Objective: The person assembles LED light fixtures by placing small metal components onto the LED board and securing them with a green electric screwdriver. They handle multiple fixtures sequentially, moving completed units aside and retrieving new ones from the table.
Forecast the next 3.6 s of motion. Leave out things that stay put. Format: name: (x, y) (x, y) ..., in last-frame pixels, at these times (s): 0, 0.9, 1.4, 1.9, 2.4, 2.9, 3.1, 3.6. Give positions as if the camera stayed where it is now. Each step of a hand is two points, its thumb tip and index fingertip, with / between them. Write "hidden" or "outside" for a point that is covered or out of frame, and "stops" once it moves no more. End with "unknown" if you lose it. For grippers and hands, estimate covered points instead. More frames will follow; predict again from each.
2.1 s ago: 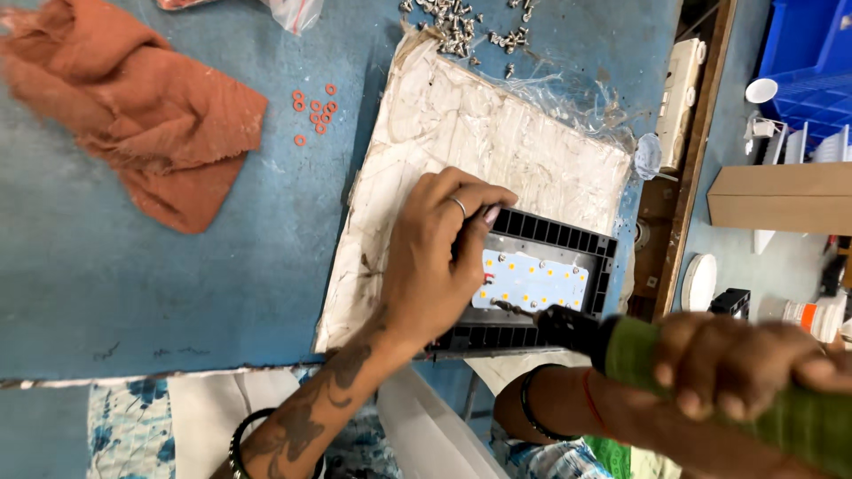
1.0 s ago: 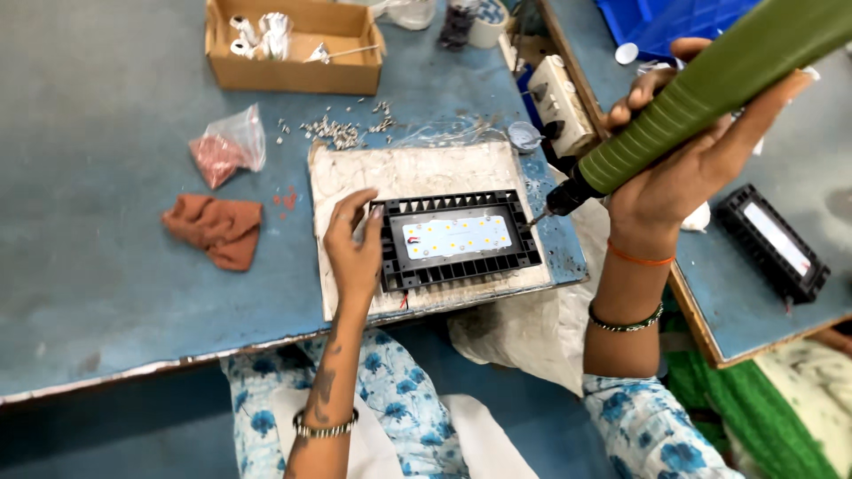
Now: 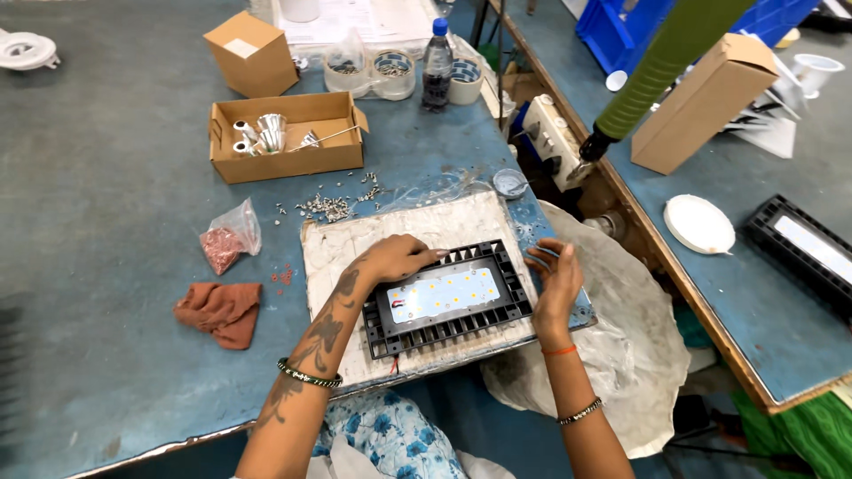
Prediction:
black LED light fixture: (443, 295) (233, 321) (74, 362) (30, 378) outside outside outside outside
rust-orange cloth: (221, 313) (221, 313) (221, 313) (212, 298) (217, 298) (211, 305) (208, 308) (202, 318)
left hand: (444, 254)/(422, 267) (187, 286)/(197, 306) (30, 356)/(64, 366) (14, 387)/(23, 372) (6, 400)/(29, 376) (23, 397)/outside outside outside
right hand: (571, 250)/(547, 245) (559, 253)/(541, 249) (513, 266)/(509, 256) (150, 367)/(128, 334) (181, 356)/(161, 317) (191, 345)/(177, 330) (195, 343)/(176, 331) (190, 341)/(168, 327)

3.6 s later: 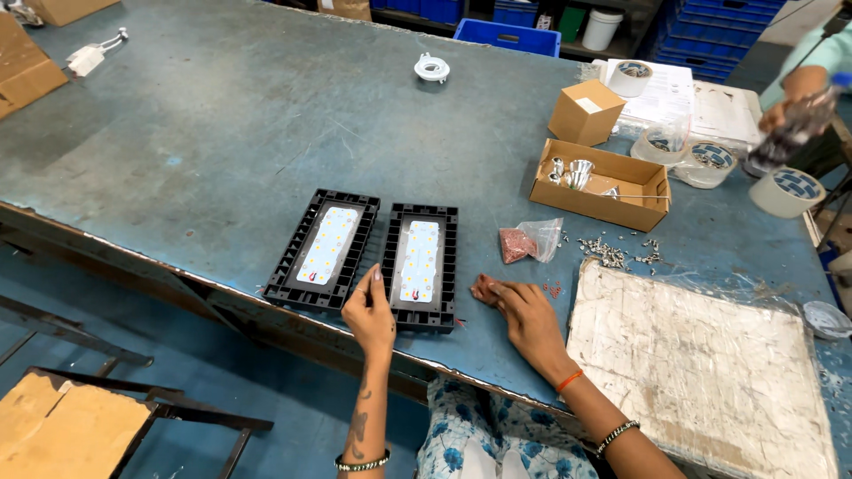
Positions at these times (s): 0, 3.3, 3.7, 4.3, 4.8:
black LED light fixture: hidden hidden outside (680, 351) (691, 360)
rust-orange cloth: (486, 289) (477, 309) stops
left hand: (377, 275)/(377, 268) (493, 306)/(490, 285) (607, 320)/(607, 310) (587, 305)/(588, 301) (610, 320)/(607, 287)

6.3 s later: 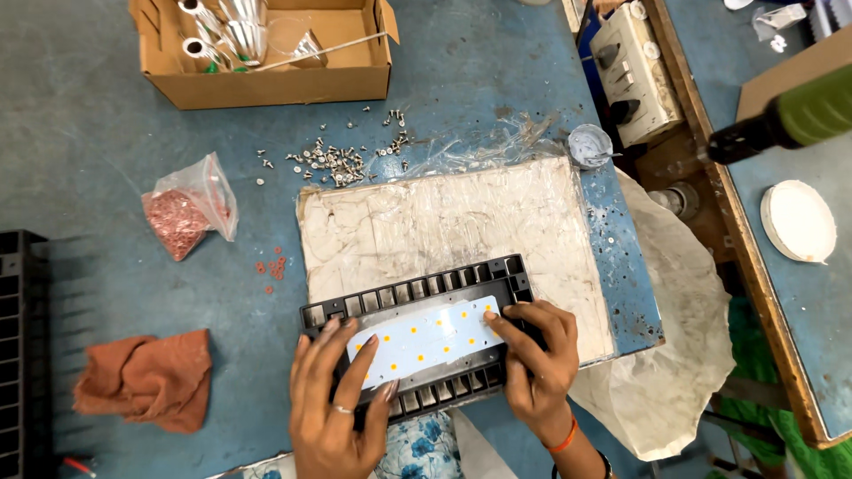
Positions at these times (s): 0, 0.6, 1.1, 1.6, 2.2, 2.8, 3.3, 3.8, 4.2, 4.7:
left hand: (388, 381)/(375, 342) (406, 394)/(384, 348) (397, 378)/(385, 341) (397, 385)/(379, 353) (391, 377)/(380, 354) (368, 403)/(366, 370) (374, 402)/(370, 367) (371, 397)/(370, 365) stops

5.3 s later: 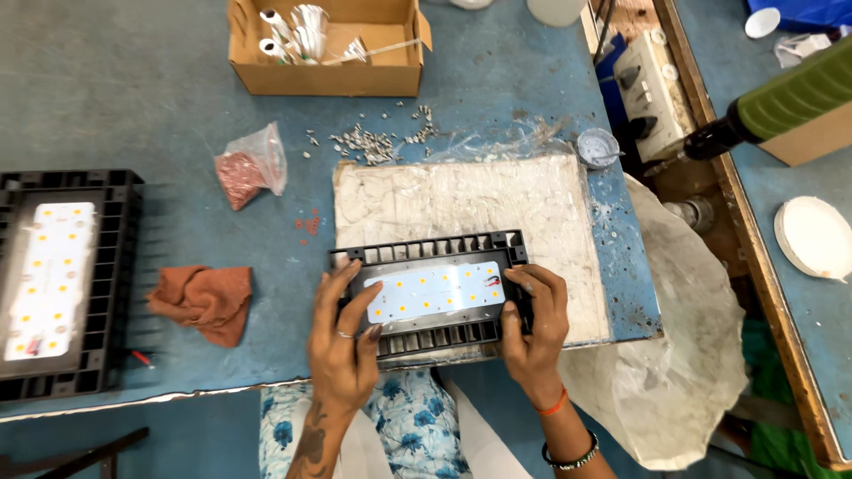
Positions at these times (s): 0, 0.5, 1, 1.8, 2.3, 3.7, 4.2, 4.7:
small silver screw: hidden hidden (283, 151) (286, 208) (342, 295) hidden hidden hidden
left hand: (376, 319)/(375, 284) (277, 269)/(276, 248) (258, 257)/(256, 246) (282, 250)/(274, 246) (268, 272)/(276, 271) (340, 347)/(349, 335) unknown
right hand: (514, 304)/(515, 272) (496, 249)/(490, 228) (294, 161)/(286, 151) (303, 221)/(291, 207) (355, 310)/(348, 291) (358, 384)/(346, 384) (438, 343)/(428, 322) (425, 392)/(424, 380)

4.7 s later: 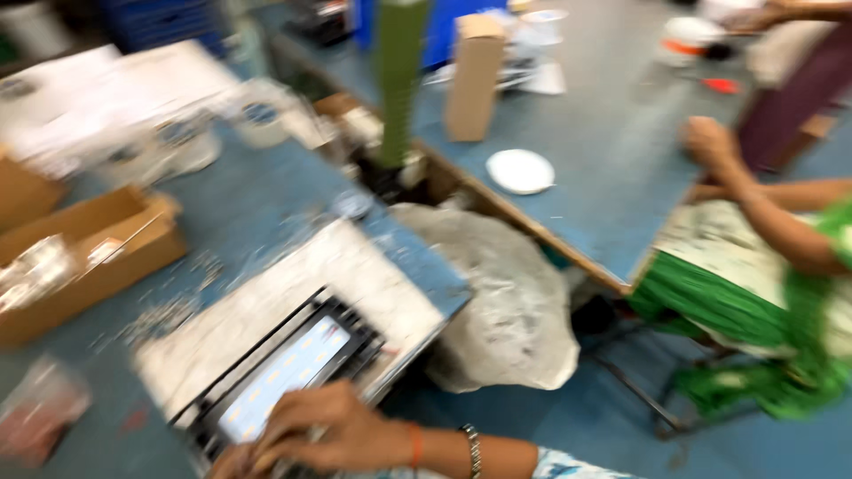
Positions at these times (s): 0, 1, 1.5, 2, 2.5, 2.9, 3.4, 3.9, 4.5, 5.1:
green electric screwdriver: (399, 67) (399, 67) (399, 67) (399, 67) (399, 67) (399, 67) (399, 67) (399, 67) (427, 120) (400, 168)
small silver screw: hidden (255, 447) (279, 432) (292, 426) (295, 420) (307, 411) (309, 407) (289, 405) (305, 396) (310, 390)
small red washer: hidden (252, 452) (271, 442) (291, 429) (297, 420) (308, 414) hidden hidden hidden hidden
left hand: (244, 439)/(252, 428) (238, 473)/(253, 441) (268, 461)/(274, 438) (285, 442)/(293, 424) (286, 436)/(301, 418) (299, 430)/(301, 415) (304, 426)/(297, 414) (279, 414)/(276, 405) (295, 402)/(291, 395) (302, 395)/(299, 389)
right hand: (280, 454)/(276, 446) (272, 436)/(264, 430) (288, 429)/(290, 418) (300, 424)/(302, 416) (310, 422)/(297, 424) (317, 405)/(317, 398) (320, 405)/(325, 404) (389, 161)/(408, 131) (454, 131)/(386, 157) (433, 183)/(340, 246)

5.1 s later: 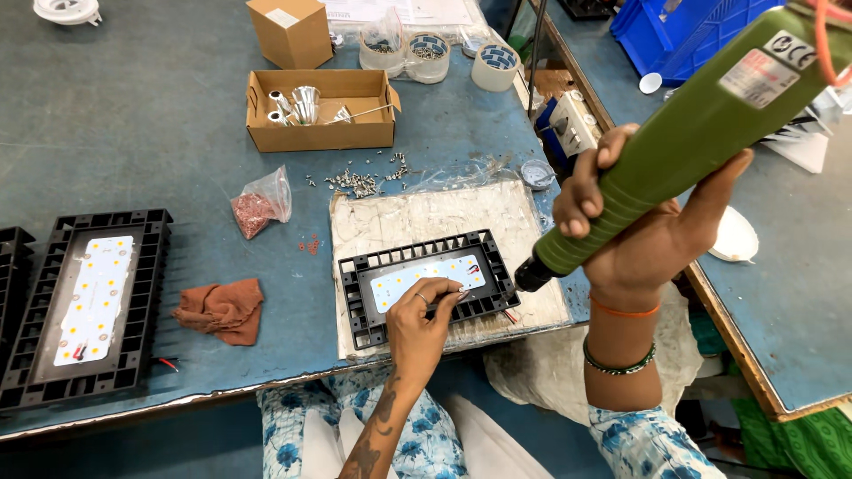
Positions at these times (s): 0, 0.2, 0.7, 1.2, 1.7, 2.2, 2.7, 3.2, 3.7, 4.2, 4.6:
green electric screwdriver: (679, 144) (659, 152) (620, 163) (607, 161) (620, 138) (606, 135) (593, 109) (538, 120) (554, 103) (553, 102) (546, 97)
small silver screw: (463, 293) (465, 292) (468, 287) (469, 288) (476, 265) (484, 246) (465, 225) (444, 224) (470, 204) stops
left hand: (456, 293)/(455, 287) (456, 292)/(457, 286) (459, 292)/(457, 287) (461, 293)/(460, 287) (471, 272)/(470, 263) (455, 276)/(475, 265) (422, 275)/(455, 255) (420, 285)/(445, 262) (444, 264)/(471, 234) (446, 265)/(471, 238) (450, 260)/(458, 230)
right hand: (758, 168)/(616, 183) (724, 182)/(591, 191) (677, 202)/(557, 189) (669, 200)/(549, 191) (666, 183)/(552, 174) (641, 193)/(545, 180) (638, 177)/(538, 166) (638, 173)/(526, 180) (656, 163)/(554, 160) (642, 164)/(547, 151) (629, 157)/(533, 162)

